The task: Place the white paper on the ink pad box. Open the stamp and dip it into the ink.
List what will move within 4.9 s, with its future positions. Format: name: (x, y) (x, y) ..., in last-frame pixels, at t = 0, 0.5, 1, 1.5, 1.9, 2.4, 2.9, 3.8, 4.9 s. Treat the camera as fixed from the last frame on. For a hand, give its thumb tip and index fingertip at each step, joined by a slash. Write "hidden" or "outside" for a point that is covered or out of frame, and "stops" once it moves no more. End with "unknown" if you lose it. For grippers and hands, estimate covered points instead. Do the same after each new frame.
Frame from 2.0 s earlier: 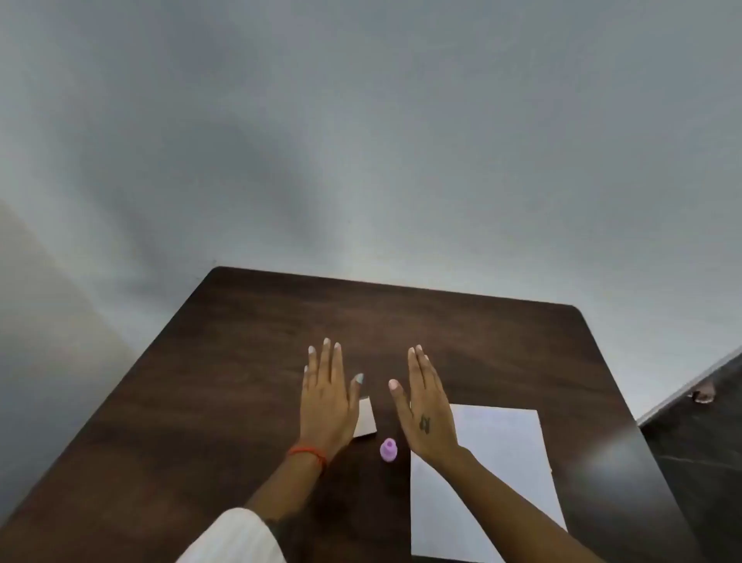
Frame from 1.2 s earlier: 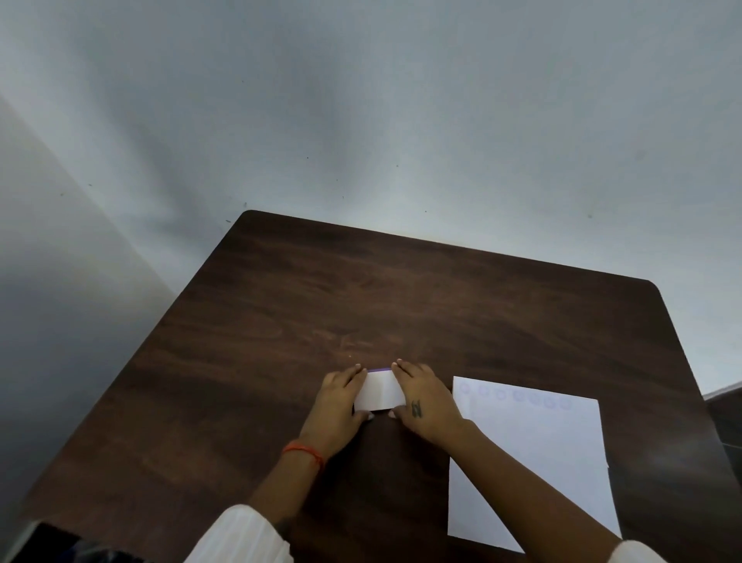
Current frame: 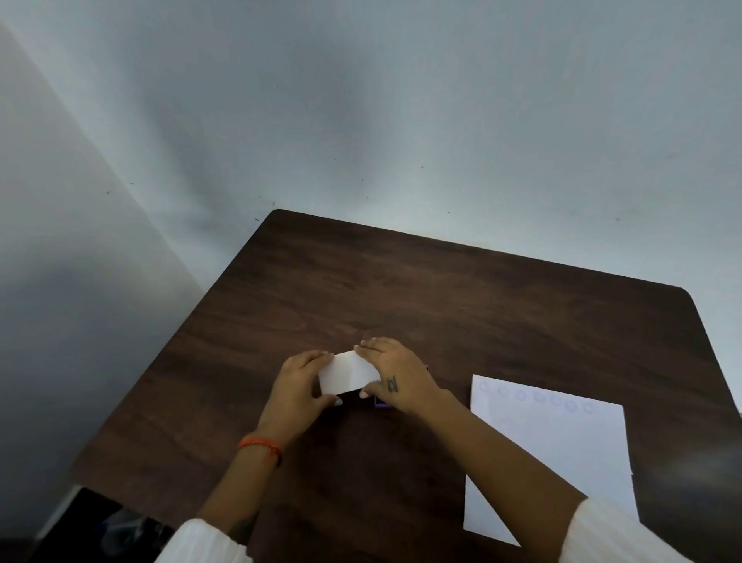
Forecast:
white rectangular ink pad cover: (348, 373) (329, 399) (322, 401) stops
small pink stamp: (446, 419) (446, 419) (446, 419) (446, 419) (446, 420) (453, 414) (461, 414) (482, 406) (454, 398)
round pink stamp cap: (446, 428) (446, 428) hidden hidden hidden (442, 419) (447, 417) (436, 436) (431, 434)
left hand: (337, 396)/(329, 349) (322, 425)/(311, 376) (348, 400)/(333, 348) (437, 428)/(436, 382) (440, 427)/(446, 407) (448, 423)/(446, 401) (459, 425)/(454, 409) (441, 444)/(442, 426) (396, 408)/(386, 367)
right hand: (361, 389)/(357, 341) (342, 414)/(336, 366) (347, 391)/(346, 338) (437, 408)/(447, 379) (440, 417)/(441, 415) (446, 413)/(449, 406) (456, 413)/(456, 400) (485, 410)/(478, 400) (454, 405)/(449, 388)

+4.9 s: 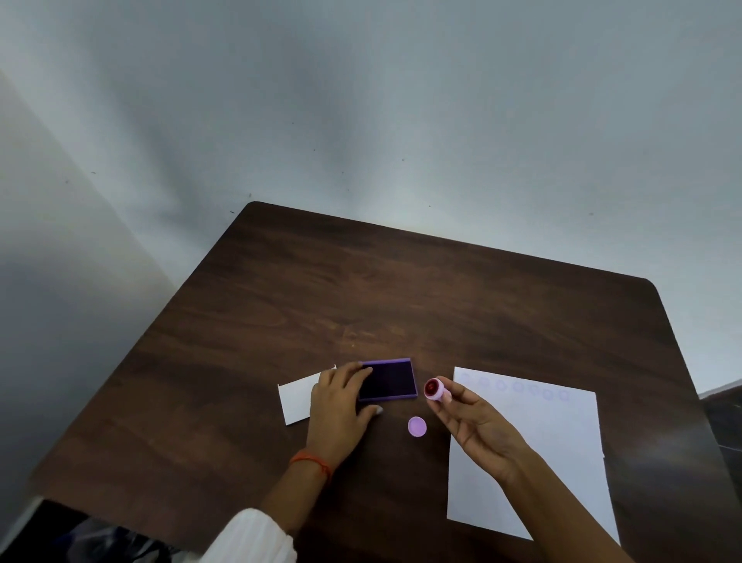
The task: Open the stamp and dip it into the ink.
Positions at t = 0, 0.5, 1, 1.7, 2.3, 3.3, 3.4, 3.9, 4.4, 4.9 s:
small pink stamp: (437, 390) (417, 378) (372, 382) (372, 379) (367, 386) (366, 374) (366, 373) (368, 385) (367, 380) (364, 374)
left hand: (380, 403)/(369, 362) (379, 397)/(366, 351) (374, 398)/(358, 352) stops
right hand: (438, 398)/(433, 381) (413, 384)/(413, 368) (382, 385)/(373, 369) (373, 379)/(368, 369) (366, 391)/(359, 370) (370, 400)/(367, 371) (370, 398)/(371, 377) (369, 389)/(363, 368) (369, 386)/(364, 370) (364, 389)/(362, 363)

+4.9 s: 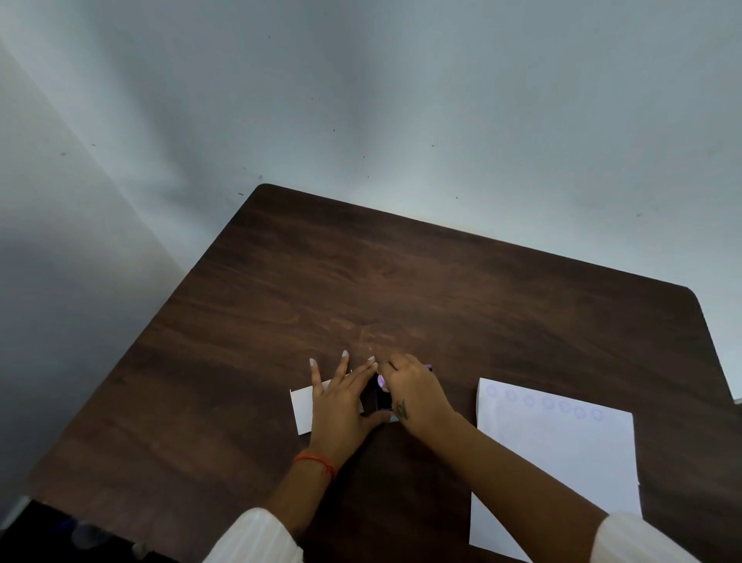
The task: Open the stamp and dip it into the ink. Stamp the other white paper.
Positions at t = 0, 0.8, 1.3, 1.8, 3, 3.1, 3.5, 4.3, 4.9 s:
small pink stamp: (383, 382) (404, 365) (523, 416) (660, 468) (608, 416) (606, 416) (606, 418) (603, 416) (644, 407)
left hand: (394, 409)/(378, 359) (398, 412)/(380, 359) (427, 415)/(405, 355) (569, 462)/(546, 397) (601, 471)/(575, 403) (603, 472)/(575, 403) (604, 472)/(576, 403) (598, 468)/(569, 407) (602, 470)/(576, 402)
right hand: (381, 398)/(380, 369) (403, 367)/(401, 358) (528, 426)/(510, 410) (661, 474)/(642, 457) (603, 422)/(610, 402) (600, 425)/(608, 401) (605, 422)/(607, 402) (607, 433)/(605, 414) (638, 401)/(635, 402)

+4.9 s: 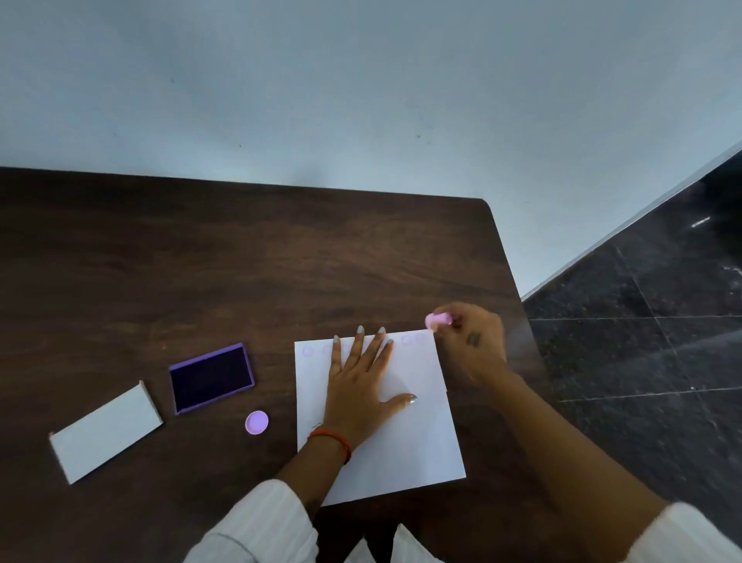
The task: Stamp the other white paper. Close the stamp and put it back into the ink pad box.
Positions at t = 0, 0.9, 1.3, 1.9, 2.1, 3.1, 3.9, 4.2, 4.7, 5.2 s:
small pink stamp: (438, 320) (386, 396) (311, 400) (285, 413) (279, 416) (294, 403) (290, 405) (289, 405) (266, 411) (259, 414)
round pink stamp cap: (256, 423) (256, 423) (256, 423) (265, 421) (264, 417) (280, 406) (275, 409) (273, 410) (264, 419) (266, 418)
left hand: (414, 388)/(391, 333) (292, 422)/(270, 375) (266, 434)/(236, 395) (270, 423)/(265, 400) (271, 416)/(270, 396) (282, 411)/(278, 386) (281, 413)/(277, 390) (272, 416)/(270, 392) (254, 436)/(253, 403) (227, 428)/(218, 390)
right hand: (433, 317)/(433, 318) (388, 400)/(376, 390) (316, 399)/(306, 395) (278, 409)/(283, 396) (269, 410)/(276, 399) (284, 401)/(289, 387) (276, 407)/(283, 394) (267, 409)/(275, 398) (256, 388)/(271, 410) (227, 403)/(249, 361)

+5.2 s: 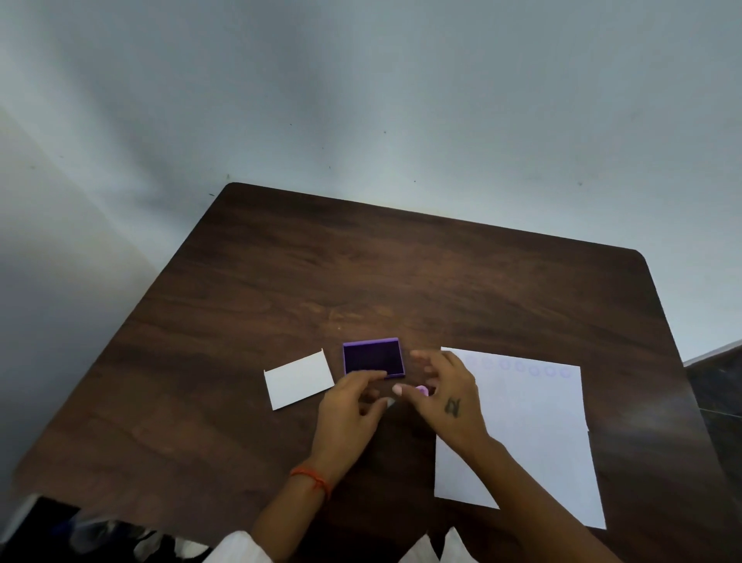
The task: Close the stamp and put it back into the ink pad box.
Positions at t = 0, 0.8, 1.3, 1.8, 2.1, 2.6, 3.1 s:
white rectangular ink pad cover: (299, 380) (293, 382) (334, 356) (372, 364) stops
left hand: (388, 400)/(387, 368) (292, 402)/(270, 359) (325, 372)/(313, 329) (361, 378)/(351, 335) stops
right hand: (394, 379)/(411, 351) (314, 395)/(301, 349) (351, 367)/(347, 324) (386, 378)/(387, 335) stops

